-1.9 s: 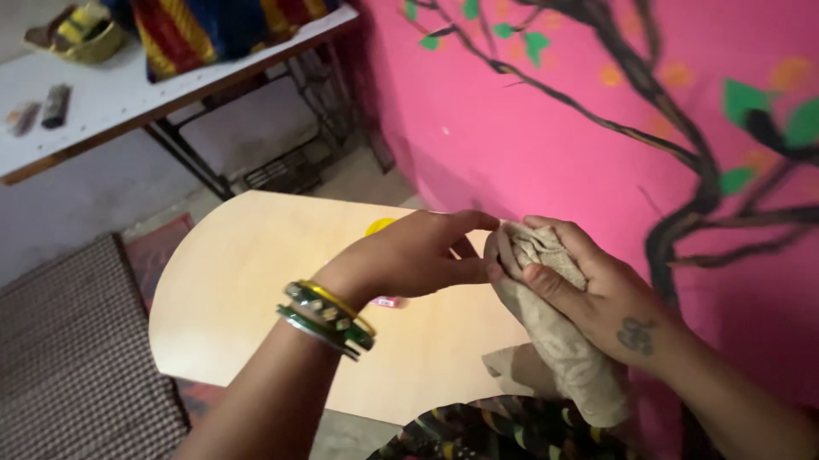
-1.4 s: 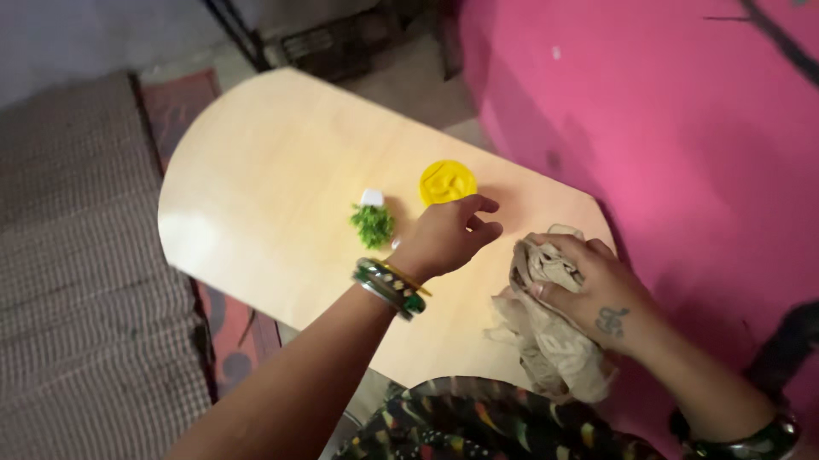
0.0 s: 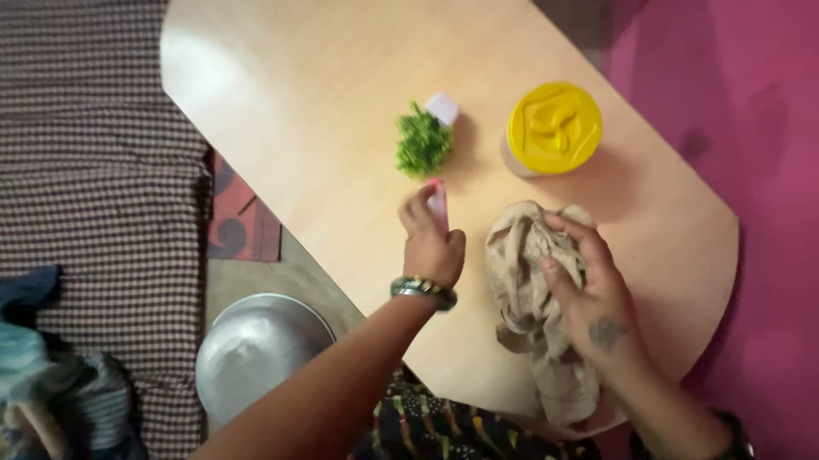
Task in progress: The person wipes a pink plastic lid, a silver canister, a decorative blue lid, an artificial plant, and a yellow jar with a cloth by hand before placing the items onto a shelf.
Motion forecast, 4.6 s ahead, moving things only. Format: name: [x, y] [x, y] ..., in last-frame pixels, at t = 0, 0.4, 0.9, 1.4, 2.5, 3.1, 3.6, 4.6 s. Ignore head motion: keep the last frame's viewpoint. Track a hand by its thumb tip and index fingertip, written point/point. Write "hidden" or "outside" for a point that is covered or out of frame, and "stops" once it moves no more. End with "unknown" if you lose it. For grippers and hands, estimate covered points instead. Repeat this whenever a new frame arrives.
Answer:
beige cloth: [535, 300] [647, 283] outside hidden hidden hidden hidden hidden
pink and white Pond's powder bottle: [438, 204] [608, 256] outside hidden hidden hidden hidden hidden
left hand: [452, 232]/[432, 187] [607, 267]/[614, 230] outside unknown
right hand: [540, 262]/[544, 221] [724, 190]/[702, 161] outside unknown

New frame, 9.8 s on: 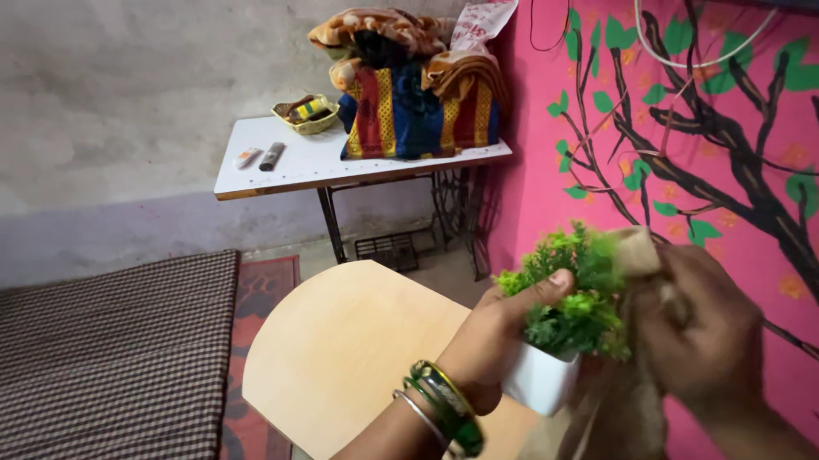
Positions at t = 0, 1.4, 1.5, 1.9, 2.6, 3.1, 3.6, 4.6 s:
beige cloth: [624, 371] [737, 364] [769, 370] [777, 388] [691, 450] [697, 364] [577, 281] [520, 310]
artificial plant in white pot: [563, 319] [608, 354] [631, 362] [659, 357] [638, 340] [628, 312] [516, 248] [484, 197]
left hand: [561, 281]/[581, 297] [662, 377]/[588, 284] [695, 399]/[615, 293] [716, 389]/[663, 287] [717, 335]/[644, 273] [673, 287]/[615, 235] [519, 244]/[506, 220] [427, 161]/[433, 139]
right hand: [643, 283]/[646, 245] [735, 319]/[726, 292] [752, 321]/[746, 293] [810, 306]/[783, 286] [719, 342]/[701, 303] [738, 280]/[717, 276] [576, 355]/[573, 269] [483, 118]/[462, 106]

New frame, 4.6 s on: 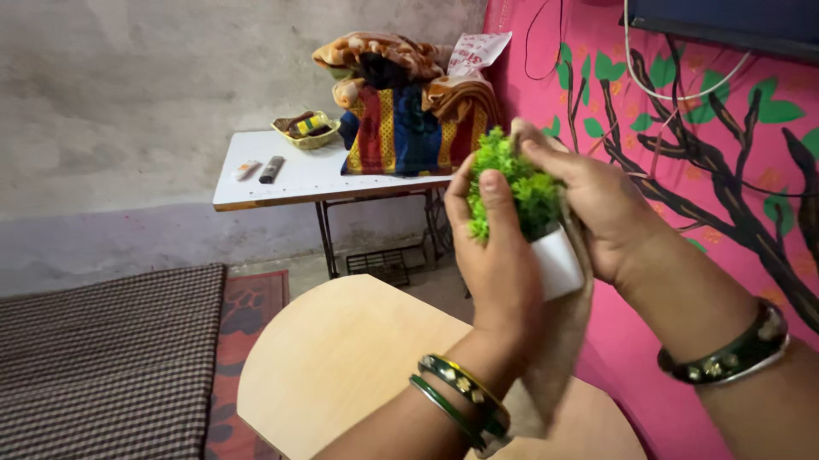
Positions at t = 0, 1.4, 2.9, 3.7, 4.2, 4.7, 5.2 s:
beige cloth: [563, 326] [583, 272] [593, 258] outside hidden hidden hidden
artificial plant in white pot: [527, 215] [524, 190] [515, 222] outside hidden hidden hidden
left hand: [487, 178]/[485, 158] [465, 169]/[517, 165] [500, 208]/[502, 201] outside unknown
right hand: [533, 140]/[508, 128] [634, 171]/[604, 163] [627, 158]/[642, 148] outside unknown

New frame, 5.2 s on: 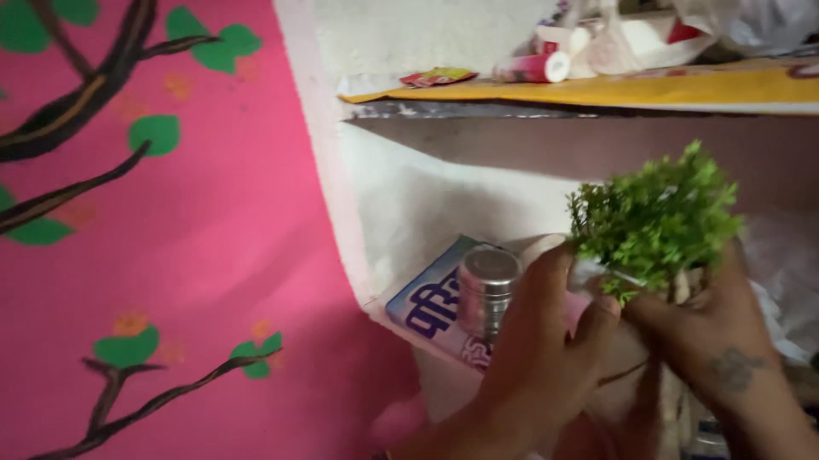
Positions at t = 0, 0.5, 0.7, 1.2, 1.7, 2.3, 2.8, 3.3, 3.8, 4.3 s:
beige cloth: [633, 383] [606, 374] [592, 380] [592, 377] [562, 396] [564, 383] [580, 355] [474, 443] outside hidden
artificial plant in white pot: [650, 230] [607, 253] [587, 255] [582, 263] [550, 263] [531, 255] [534, 265] [534, 265] hidden hidden
left hand: [618, 295]/[576, 244] [610, 293]/[585, 249] [596, 302]/[573, 259] [585, 293]/[554, 257] [566, 293]/[543, 262] [530, 280]/[504, 269] [555, 295]/[536, 288] [441, 388]/[435, 375] outside unknown
right hand: [627, 288]/[654, 226] [599, 284]/[622, 243] [591, 290]/[611, 260] [589, 298]/[634, 266] [586, 299]/[588, 292] [583, 311]/[571, 302] [600, 281]/[587, 272] [479, 381]/[458, 377] outside unknown

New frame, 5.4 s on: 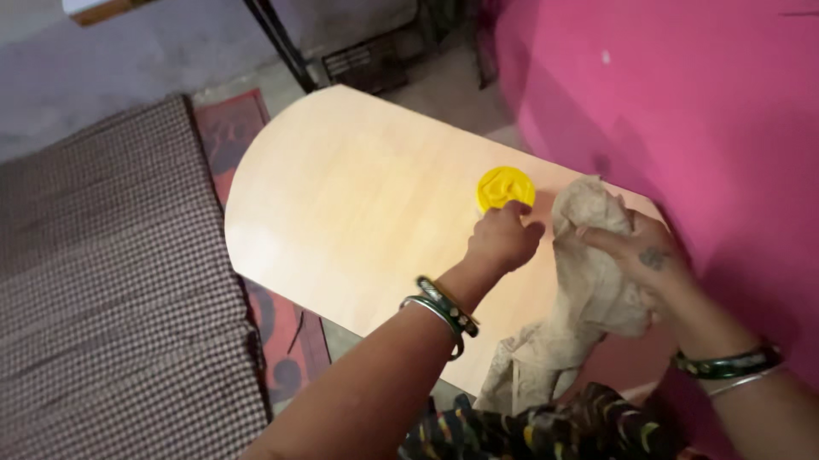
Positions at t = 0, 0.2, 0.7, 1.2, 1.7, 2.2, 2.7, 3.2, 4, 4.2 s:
beige cloth: [582, 287] [558, 278] [548, 277] [562, 274] [579, 245] [707, 194] outside outside hidden hidden
clear jar with yellow lid: [505, 192] [505, 192] [505, 192] [515, 190] [538, 185] [612, 131] [807, 149] outside hidden hidden
left hand: [539, 227]/[523, 211] [514, 234]/[492, 215] [505, 218]/[473, 224] [505, 202]/[487, 214] [524, 185]/[498, 176] [608, 262]/outside [759, 336]/[685, 7] unknown
right hand: [580, 230]/[591, 212] [553, 229]/[557, 216] [558, 229]/[559, 221] [569, 231]/[567, 226] [588, 202]/[593, 185] [759, 107]/[722, 70] unknown

